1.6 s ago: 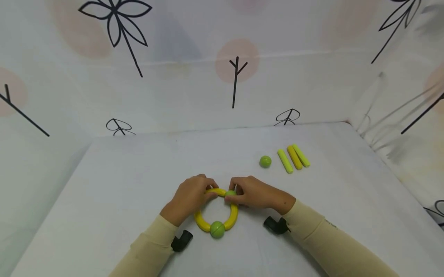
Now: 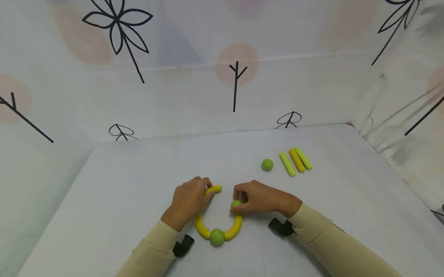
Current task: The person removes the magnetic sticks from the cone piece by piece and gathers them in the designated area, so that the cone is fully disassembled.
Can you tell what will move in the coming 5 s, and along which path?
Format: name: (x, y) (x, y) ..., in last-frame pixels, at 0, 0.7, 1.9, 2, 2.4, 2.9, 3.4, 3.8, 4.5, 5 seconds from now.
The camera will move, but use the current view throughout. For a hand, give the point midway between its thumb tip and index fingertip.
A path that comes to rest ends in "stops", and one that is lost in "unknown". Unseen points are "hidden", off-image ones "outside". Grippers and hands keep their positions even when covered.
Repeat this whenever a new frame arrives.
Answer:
curved yellow magnetic stick: (212, 190) (212, 192) (220, 184) (220, 183) (227, 181) (256, 189) (263, 200) (265, 201) (263, 201) (259, 205)
curved yellow magnetic stick: (236, 228) (234, 231) (221, 229) stops
curved yellow magnetic stick: (201, 228) (198, 226) (197, 213) (197, 213) (197, 213) (197, 211) stops
green magnetic ball: (237, 206) (237, 209) (236, 216) stops
green magnetic ball: (217, 238) (214, 238) (203, 223) (202, 222) (202, 222) (202, 220) (202, 219) (203, 219) (202, 218) (205, 216)
green magnetic ball: hidden (202, 204) (205, 188) (205, 189) (206, 189) (205, 187) stops
left hand: (219, 194) (213, 203) (216, 191) (216, 191) (216, 192) (214, 190) (213, 189) (213, 190) (213, 190) (215, 183)
right hand: (240, 210) (241, 213) (227, 188) (228, 188) (235, 186) (263, 194) (271, 205) (271, 206) (269, 207) (247, 202)

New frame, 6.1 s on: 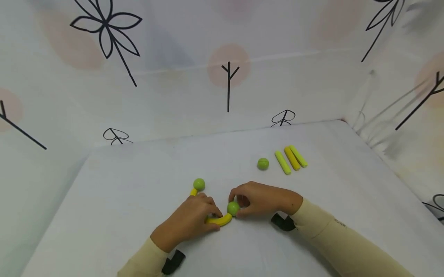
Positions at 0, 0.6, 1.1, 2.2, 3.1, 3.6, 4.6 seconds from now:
curved yellow magnetic stick: (220, 221) (220, 217) (219, 217) (219, 216) (217, 216) (222, 218) (226, 210)
green magnetic ball: (233, 208) (233, 204) (234, 191) (248, 171) stops
left hand: (227, 226) (227, 219) (226, 220) (227, 220) (211, 214) (216, 216) (219, 216)
right hand: (240, 213) (238, 209) (239, 193) (254, 171) (226, 214) (228, 222) (234, 213)

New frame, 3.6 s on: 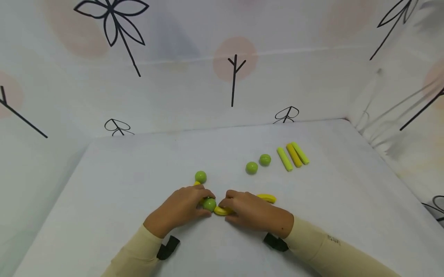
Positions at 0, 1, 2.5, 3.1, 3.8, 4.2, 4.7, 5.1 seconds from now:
curved yellow magnetic stick: (224, 212) (229, 204) (260, 188) stops
curved yellow magnetic stick: (197, 187) (199, 193) (199, 192) (199, 193) (202, 196) (204, 197) stops
green magnetic ball: (210, 205) (210, 205) (212, 204) (213, 203) (214, 203) (218, 202) (218, 201) (231, 171)
left hand: (217, 209) (220, 210) (221, 208) (222, 206) (208, 200) (212, 202) stops
right hand: (229, 216) (236, 207) (265, 190) (255, 186) (218, 195) (221, 204) (223, 204) (235, 174)

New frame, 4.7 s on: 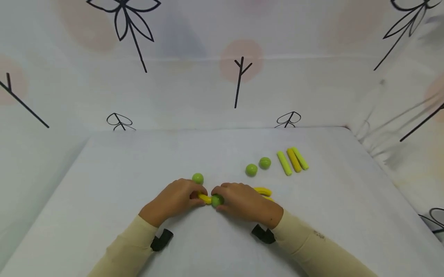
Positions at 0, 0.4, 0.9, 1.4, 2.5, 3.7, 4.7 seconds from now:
green magnetic ball: (217, 201) (232, 171) (247, 149) (245, 153) (255, 159) stops
green magnetic ball: (198, 178) (199, 179) (199, 178) (199, 179) (217, 180) (223, 191) (239, 155)
right hand: (221, 204) (235, 175) (252, 152) (249, 153) (228, 179) (228, 195) (244, 158)

